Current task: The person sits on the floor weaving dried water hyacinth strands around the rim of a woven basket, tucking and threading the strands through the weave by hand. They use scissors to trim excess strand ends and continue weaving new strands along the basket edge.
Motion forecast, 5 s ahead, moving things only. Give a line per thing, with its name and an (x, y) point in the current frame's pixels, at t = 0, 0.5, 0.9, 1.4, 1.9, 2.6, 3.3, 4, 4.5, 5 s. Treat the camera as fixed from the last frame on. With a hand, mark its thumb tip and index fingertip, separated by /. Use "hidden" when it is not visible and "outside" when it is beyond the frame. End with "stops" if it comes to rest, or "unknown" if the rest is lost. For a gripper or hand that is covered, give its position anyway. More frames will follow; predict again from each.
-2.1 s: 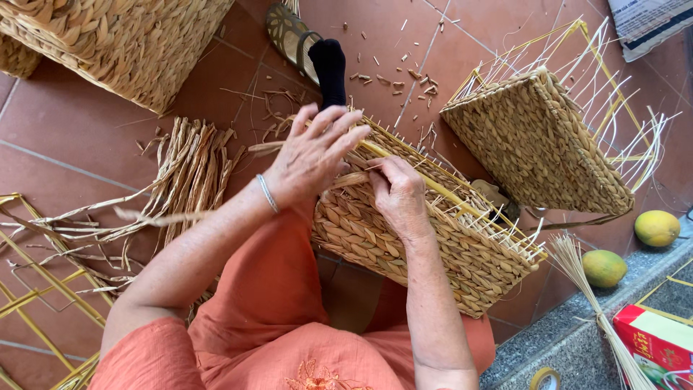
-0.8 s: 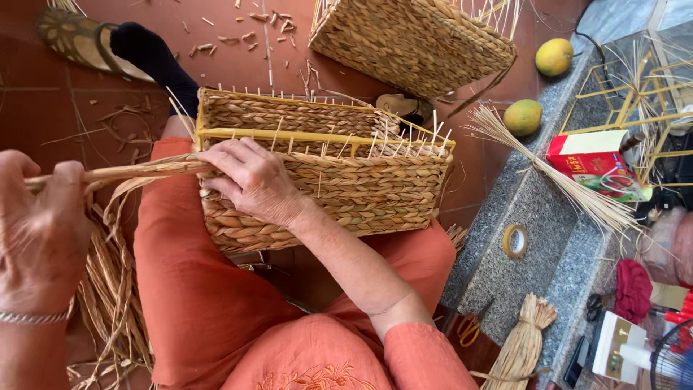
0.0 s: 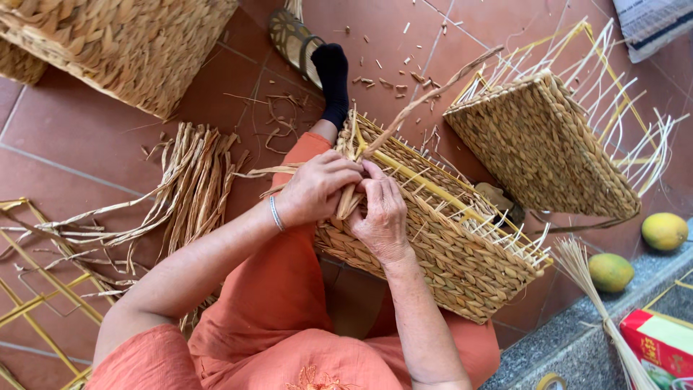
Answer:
woven basket with yellow rim: (428, 222) (423, 220) (423, 218) (423, 216) (422, 218) (423, 217) (425, 222) (427, 247) (411, 289) (414, 289)
water hyacinth weaving strands: (349, 190) (349, 174) (343, 168) (317, 141) (304, 142) (283, 145) (321, 130) (408, 282) (399, 274) (399, 291)
left hand: (348, 187)/(358, 176) (365, 148)/(368, 150) (337, 123)/(328, 118) (262, 86)/(269, 83) (236, 80)/(233, 82) (338, 166)/(338, 153) (283, 140)/(289, 123) (336, 251)/(330, 197) (318, 286)/(317, 241) (463, 334)/(487, 316)
right hand: (351, 194)/(361, 183) (344, 185)/(362, 162) (373, 176)/(383, 162) (371, 169)/(369, 157) (365, 165)/(363, 157) (367, 160)/(369, 156) (374, 147)/(388, 157) (549, 287)/(564, 272) (503, 341)/(520, 338) (507, 342)/(516, 341)

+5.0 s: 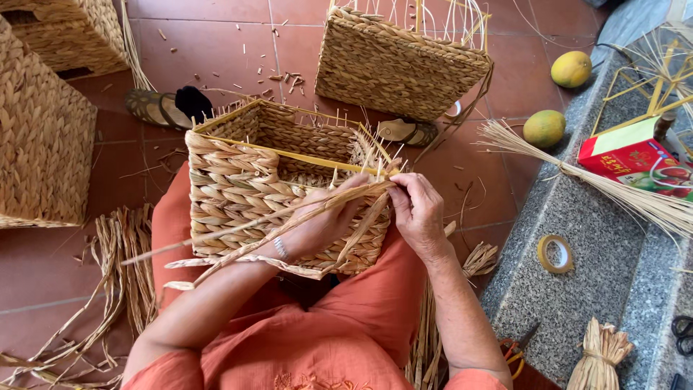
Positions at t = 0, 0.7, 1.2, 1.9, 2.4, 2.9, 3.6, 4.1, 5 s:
woven basket with yellow rim: (290, 190) (289, 189) (303, 178) (348, 163) (346, 165) (307, 177) (299, 179) stops
water hyacinth weaving strands: (309, 211) (307, 207) (319, 187) (369, 176) (372, 172) (325, 185) (321, 217) (321, 212) (322, 158)
single dried water hyacinth strand: hidden hidden hidden hidden (99, 228) (114, 208) (221, 181) (232, 196) (232, 212)
left hand: (356, 202)/(364, 177) (328, 198)/(338, 170) (312, 188)/(319, 166) (158, 249)/(149, 237) (114, 222)/(102, 212) (145, 164)/(144, 141) (375, 202)/(384, 189) (361, 244)/(382, 209) (370, 179)/(364, 176)
right hand: (390, 186)/(394, 179) (380, 185)/(373, 178) (406, 162)/(410, 161) (439, 141)/(446, 139) (445, 148)/(453, 148) (402, 167)/(407, 166) (397, 200)/(403, 198) (391, 175)/(394, 168) (391, 178)/(391, 169)

